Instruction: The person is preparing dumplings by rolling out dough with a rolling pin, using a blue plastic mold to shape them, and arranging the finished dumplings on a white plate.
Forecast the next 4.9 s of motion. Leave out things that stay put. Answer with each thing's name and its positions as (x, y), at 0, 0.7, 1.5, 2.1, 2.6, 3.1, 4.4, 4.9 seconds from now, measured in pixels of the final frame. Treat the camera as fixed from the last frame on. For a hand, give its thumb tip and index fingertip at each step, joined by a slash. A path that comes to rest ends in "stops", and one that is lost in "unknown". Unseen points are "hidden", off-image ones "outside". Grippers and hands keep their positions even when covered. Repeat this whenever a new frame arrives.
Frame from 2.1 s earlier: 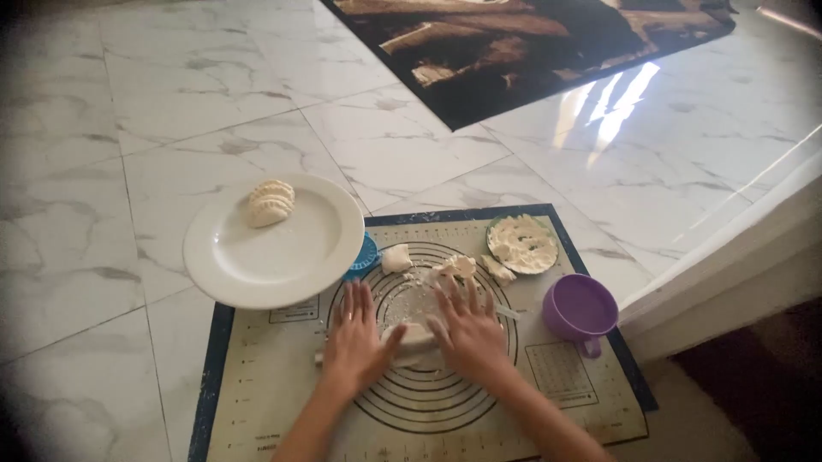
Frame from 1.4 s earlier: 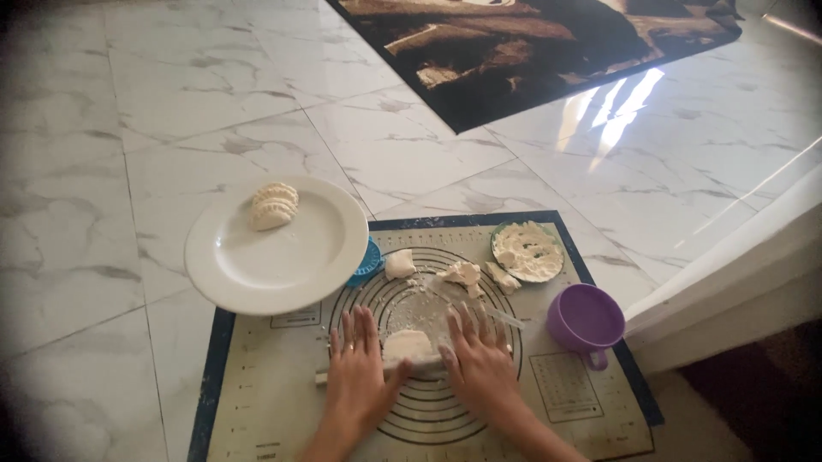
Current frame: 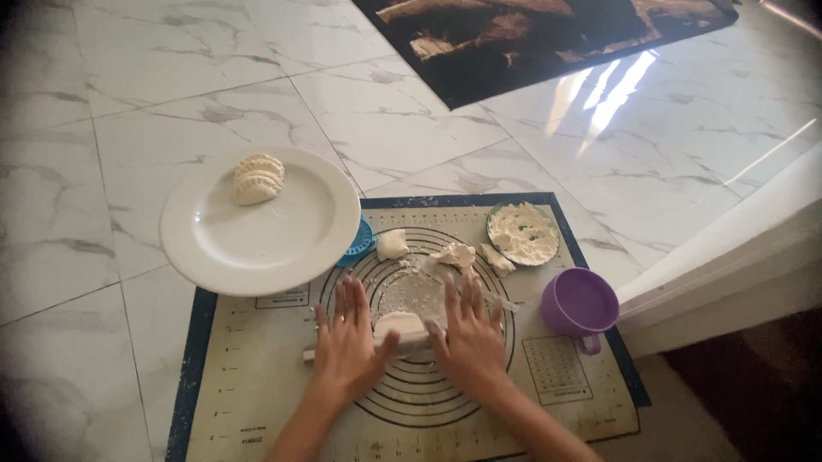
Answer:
metal rolling pin: (403, 341) (404, 338) (405, 349) (402, 336) (401, 311) (404, 324) (409, 334) (443, 297)
left hand: (403, 325)/(360, 282) (401, 314)/(360, 275) (406, 336)/(358, 293) (399, 308)/(354, 275) (398, 267)/(357, 233) (409, 300)/(359, 257) (416, 310)/(365, 269) (415, 298)/(415, 270)
right hand: (427, 315)/(449, 273) (430, 319)/(456, 275) (431, 329)/(455, 286) (426, 303)/(449, 262) (418, 267)/(440, 230) (423, 296)/(446, 257) (429, 345)/(431, 312) (471, 312)/(471, 296)

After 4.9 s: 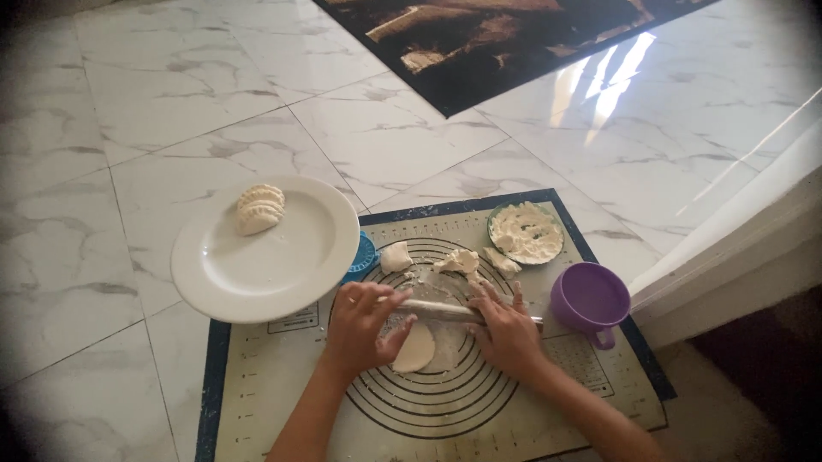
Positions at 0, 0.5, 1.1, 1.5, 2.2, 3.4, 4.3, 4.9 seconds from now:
flat round dough wrapper: (412, 346) (412, 346) (412, 346) (412, 346) (412, 343) (375, 293) (355, 294) (358, 294)
blue plastic dumpling mold: (362, 255) (362, 255) (362, 255) (362, 255) (362, 255) (362, 255) (368, 244) (367, 232)
clear plastic knife: (465, 287) (465, 287) (446, 286) (440, 322) (442, 344) (424, 272) stops
left hand: (412, 315)/(408, 287) (423, 324)/(398, 264) (424, 324)/(392, 264) (408, 318)/(391, 266) (410, 329)/(414, 304) (361, 282)/(357, 282) (338, 294)/(322, 287) (335, 284)/(319, 280)
right hand: (472, 323)/(471, 306) (463, 309)/(471, 283) (488, 288)/(490, 291) (490, 339)/(485, 331) (458, 353)/(458, 363) (431, 258)/(434, 251) (366, 267)/(352, 216) (369, 230)/(376, 207)

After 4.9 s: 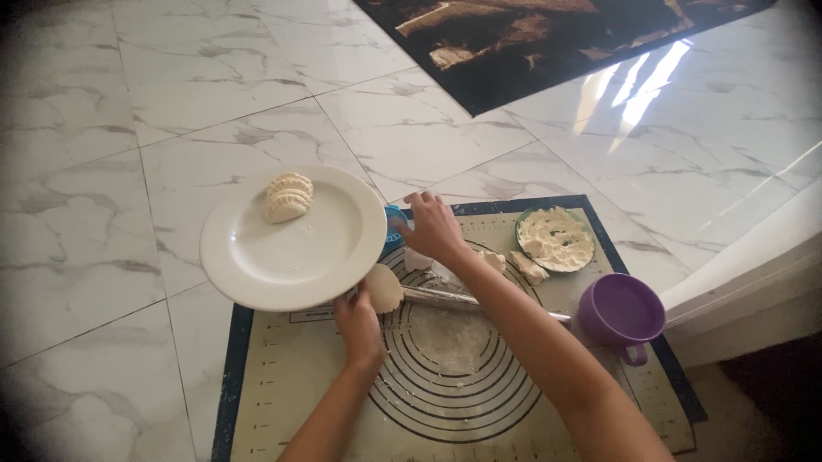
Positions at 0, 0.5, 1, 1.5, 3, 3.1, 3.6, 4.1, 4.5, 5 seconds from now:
flat round dough wrapper: (383, 289) (383, 286) (384, 283) (389, 280) (411, 292) (412, 291) (424, 299) (432, 336) (432, 338) (432, 344)
blue plastic dumpling mold: (394, 226) (390, 217) (427, 219) (435, 340) (448, 356) stops
left hand: (363, 277)/(345, 271) (366, 277)/(350, 271) (367, 270)/(354, 267) (374, 269)/(361, 266) (397, 280)/(395, 274) (398, 280)/(393, 274) (416, 295)/(404, 282) (418, 330)/(411, 318) (419, 328)/(407, 313) (417, 341)/(405, 326)
right hand: (397, 224)/(404, 201) (377, 228)/(392, 199) (430, 208)/(443, 186) (428, 325)/(428, 302) (434, 300)/(429, 293) (432, 299)/(426, 289) (441, 294)/(436, 281) (453, 329)/(444, 313) (453, 328)/(445, 316) (455, 335)/(447, 320)

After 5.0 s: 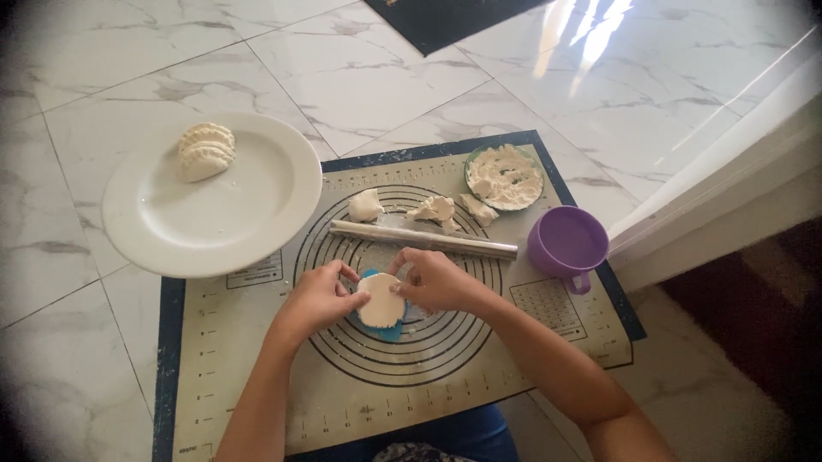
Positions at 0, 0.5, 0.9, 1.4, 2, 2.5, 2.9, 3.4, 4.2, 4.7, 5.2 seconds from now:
flat round dough wrapper: (380, 300) (379, 300) (376, 285) (378, 210) (364, 213) (361, 220) (364, 223) (362, 223) (381, 206) (384, 206) (389, 210)
blue plastic dumpling mold: (381, 312) (376, 304) (372, 278) (372, 201) (360, 201) (360, 209) (357, 212) (354, 213) (371, 205) stops
left hand: (362, 299)/(352, 285) (376, 342)/(365, 273) (373, 318)/(366, 245) (362, 209)/(364, 231) (352, 197)/(354, 219) (329, 200)/(348, 225) (347, 195)/(359, 217) (332, 196)/(352, 221) (348, 209)/(364, 206) (373, 229)/(375, 202) (391, 224)/(385, 208)
right hand: (400, 289)/(393, 275) (397, 292)/(401, 282) (393, 272)/(396, 265) (390, 198)/(388, 203) (376, 199)/(375, 197) (365, 210)/(372, 199) (367, 206)/(372, 195) (371, 205)/(370, 202) (376, 208)/(385, 181) (374, 201)/(389, 173) (427, 184)/(383, 187)

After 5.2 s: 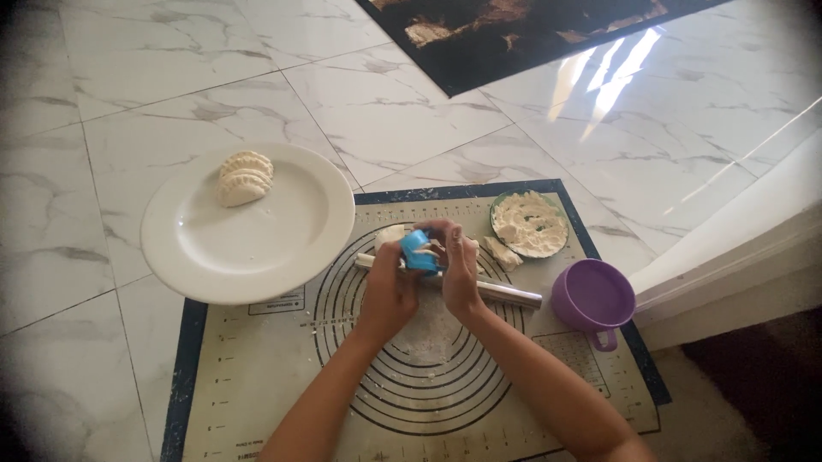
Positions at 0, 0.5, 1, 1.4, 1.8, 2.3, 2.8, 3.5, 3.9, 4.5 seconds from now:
blue plastic dumpling mold: (417, 253) (441, 273) (440, 275) (439, 272) (403, 263) (390, 262) (382, 255) (381, 253) (382, 253) (402, 222)
left hand: (424, 265)/(420, 248) (445, 292)/(436, 270) (450, 294)/(435, 272) (449, 288)/(436, 270) (394, 254)/(404, 254) (372, 251)/(390, 243) (360, 236)/(373, 237) (362, 230)/(371, 249) (362, 235)/(368, 241) (385, 233)/(387, 239)
right hand: (463, 228)/(416, 226) (474, 229)/(440, 253) (464, 233)/(439, 258) (444, 239)/(447, 240) (417, 241)/(398, 233) (404, 250)/(389, 243) (406, 250)/(401, 250) (389, 275)/(390, 249) (407, 250)/(406, 247) (422, 228)/(420, 221)

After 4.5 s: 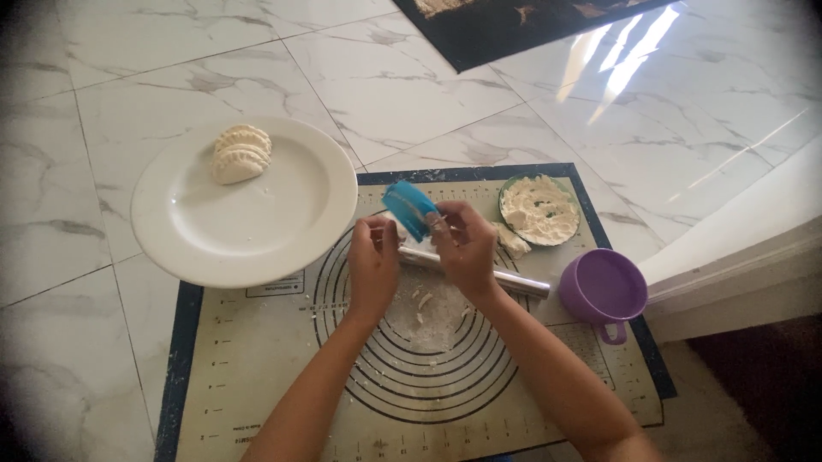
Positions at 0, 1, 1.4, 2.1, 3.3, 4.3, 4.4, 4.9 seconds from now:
blue plastic dumpling mold: (411, 209) (403, 224) (399, 224) (394, 230) stops
left hand: (392, 221)/(394, 227) (400, 238)/(406, 213) (397, 233)/(402, 211) (402, 229)/(360, 208) (399, 225)/(375, 213) (387, 222)/(370, 208) (382, 221)/(369, 207) (379, 222)/(367, 209)
right hand: (432, 216)/(429, 209) (428, 225)/(426, 212) (421, 229)/(420, 215) (420, 225)/(418, 217) (417, 225)/(414, 222) (419, 229)/(418, 223) stops

